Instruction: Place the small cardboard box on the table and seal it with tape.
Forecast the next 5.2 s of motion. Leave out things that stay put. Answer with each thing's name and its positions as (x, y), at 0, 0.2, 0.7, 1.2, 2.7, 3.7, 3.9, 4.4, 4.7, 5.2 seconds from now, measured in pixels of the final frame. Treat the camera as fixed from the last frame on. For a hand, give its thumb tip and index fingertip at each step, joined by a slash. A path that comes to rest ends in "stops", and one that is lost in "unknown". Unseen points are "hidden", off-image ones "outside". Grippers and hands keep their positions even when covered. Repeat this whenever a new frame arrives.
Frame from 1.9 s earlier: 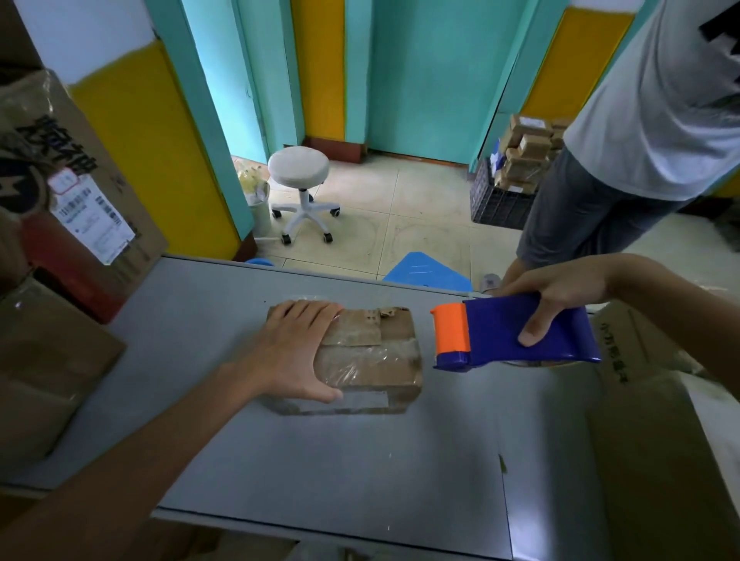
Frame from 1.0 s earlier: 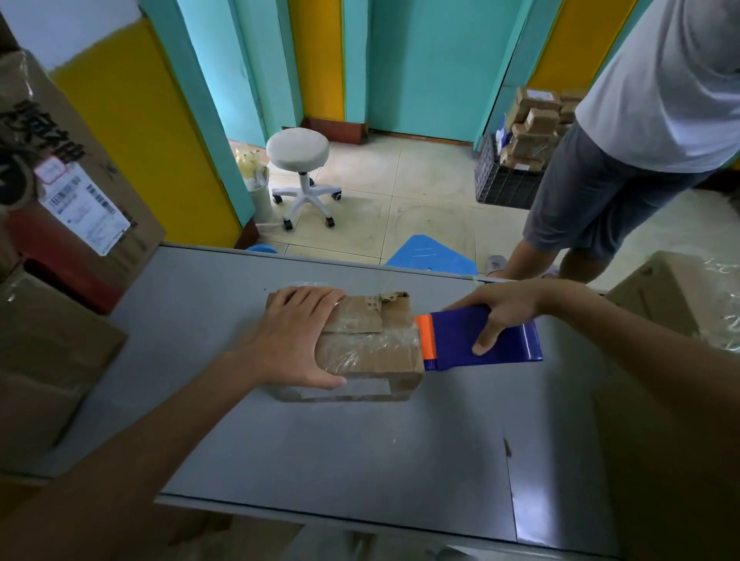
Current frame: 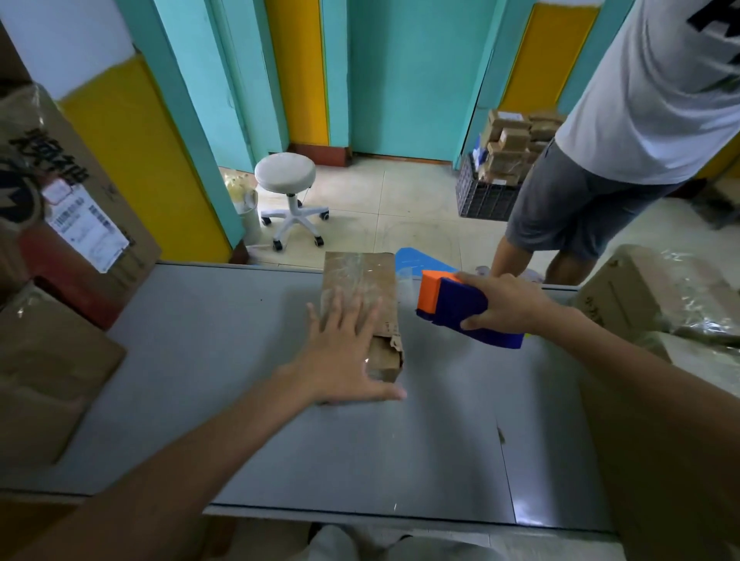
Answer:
small cardboard box with torn corner: (361, 318) (356, 324) (352, 333) (340, 316) (364, 320) (364, 321) (368, 321) (362, 329) stops
blue and orange tape dispenser: (468, 309) (460, 309) (460, 280) (456, 282) (444, 277) (438, 288) (438, 296) (427, 302) (429, 314) (487, 348)
left hand: (400, 384)/(377, 288) (391, 373)/(378, 296) (379, 390)/(370, 300) (378, 332)/(346, 281) (335, 342)/(364, 284) (373, 323)/(353, 350) (353, 324)/(327, 344) (354, 286)/(373, 300) (353, 308)/(364, 316) (309, 345)/(317, 366)
right hand: (457, 315)/(451, 266) (449, 318)/(443, 269) (449, 290)/(444, 237) (448, 295)/(439, 242) (438, 290)/(420, 242) (425, 301)/(415, 261) (431, 309)/(415, 276) (441, 319)/(407, 284) (447, 333)/(410, 303) (502, 371)/(454, 341)

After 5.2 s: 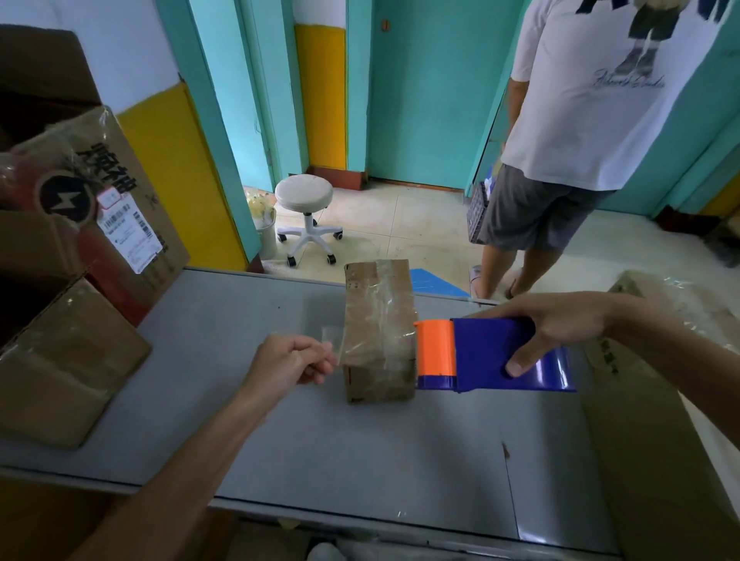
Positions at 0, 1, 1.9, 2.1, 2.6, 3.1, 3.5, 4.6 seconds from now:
small cardboard box with torn corner: (379, 331) (379, 331) (388, 322) (392, 322) (388, 324) (386, 330) (385, 330) (380, 322)
blue and orange tape dispenser: (494, 354) (470, 358) (531, 361) (484, 368) (474, 371) (477, 378) (475, 365) (454, 286)
left hand: (327, 346)/(334, 365) (318, 341)/(297, 365) (397, 321)/(397, 288) (401, 320)/(399, 287) (398, 322)/(397, 289) (426, 355)/(400, 292) (426, 350)/(400, 289) (349, 338)/(339, 291)
right hand: (507, 374)/(463, 347) (470, 371)/(438, 349) (541, 381)/(494, 352) (488, 383)/(454, 350) (471, 385)/(444, 342) (472, 394)/(465, 376) (466, 375)/(449, 341) (444, 292)/(469, 253)

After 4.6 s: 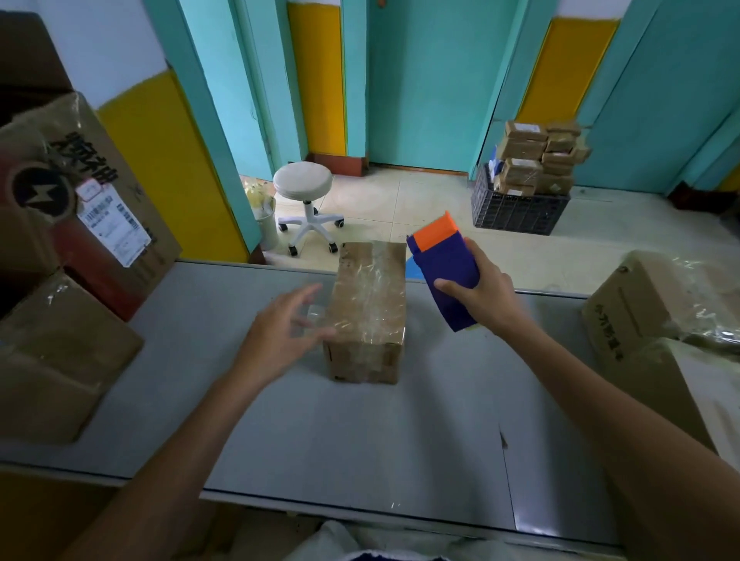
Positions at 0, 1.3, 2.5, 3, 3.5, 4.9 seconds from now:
small cardboard box with torn corner: (368, 311) (341, 287) (333, 324) (321, 322) stops
blue and orange tape dispenser: (445, 272) (418, 279) (431, 306) (384, 318) (369, 341) (420, 346)
left hand: (335, 328)/(324, 280) (369, 330)/(294, 289) (354, 312)/(341, 278) (316, 294)/(330, 308) (296, 323)/(311, 332) (293, 368)/(257, 365)
right hand: (434, 278)/(461, 236) (398, 291)/(428, 252) (439, 334)/(422, 281) (406, 351)/(365, 291) (390, 374)/(344, 314) (430, 370)/(389, 340)

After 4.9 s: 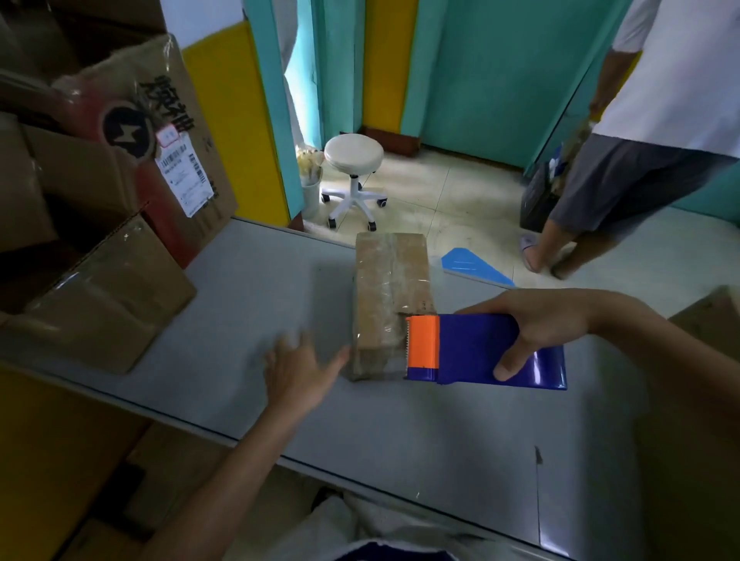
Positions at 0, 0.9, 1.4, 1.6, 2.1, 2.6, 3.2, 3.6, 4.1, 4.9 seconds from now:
small cardboard box with torn corner: (391, 304) (400, 300) (398, 298) (398, 301) (400, 303) (402, 303) (397, 300) (396, 295) (403, 291) (567, 210)
blue and orange tape dispenser: (486, 349) (523, 363) (487, 357) (488, 352) (498, 343) (493, 351) (504, 356) stops
left hand: (341, 344)/(304, 334) (403, 322)/(395, 286) (404, 321)/(398, 284) (403, 323)/(396, 284) (409, 329)/(406, 279) (368, 336)/(372, 296) (357, 356)/(373, 308) (367, 346)/(375, 316) (394, 353)/(367, 288) (556, 299)/(535, 184)
right hand: (494, 376)/(448, 335) (538, 387)/(493, 345) (493, 380)/(454, 327) (496, 370)/(458, 319) (482, 361)/(493, 305) (485, 342)/(505, 308) (423, 366)/(422, 317) (419, 344)/(431, 288) (416, 254)/(457, 248) (587, 180)/(614, 144)

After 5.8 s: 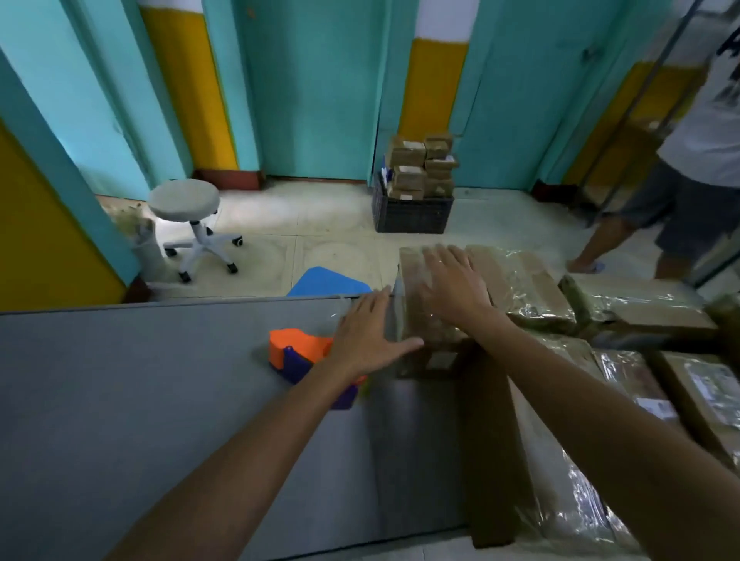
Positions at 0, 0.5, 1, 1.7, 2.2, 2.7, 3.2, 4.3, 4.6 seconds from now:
small cardboard box with torn corner: (437, 312) hidden hidden hidden hidden (320, 354) stops
small cardboard box with open flaps: hidden outside outside outside hidden outside (57, 401) (104, 396) (102, 397)
left hand: (421, 337)/(389, 280) outside unknown
right hand: (417, 274)/(428, 243) outside outside outside unknown

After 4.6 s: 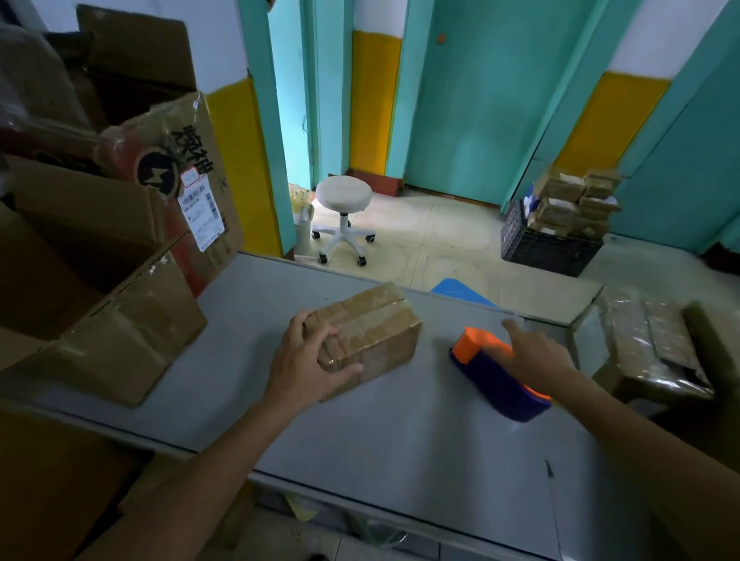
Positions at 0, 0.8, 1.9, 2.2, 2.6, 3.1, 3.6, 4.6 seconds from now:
blue and orange tape dispenser: (501, 372) (490, 348) (342, 292) (351, 281) (349, 303) (368, 313) (360, 307) (324, 279)
small cardboard box with open flaps: (362, 338) (371, 345) (376, 370) stops
left hand: (361, 365)/(338, 335) (345, 378)/(344, 336) (304, 272)/(321, 278) (327, 322)/(327, 289) (331, 348)/(332, 330) (316, 329)/(331, 321) (317, 315)/(333, 322) (309, 297)/(303, 310)
right hand: (485, 345)/(505, 322) (480, 365)/(489, 306) (388, 319)/(354, 278) (398, 303)/(370, 275) (391, 327)/(366, 306) (396, 339)/(366, 321) (393, 334)/(369, 324) (376, 325)/(348, 300)

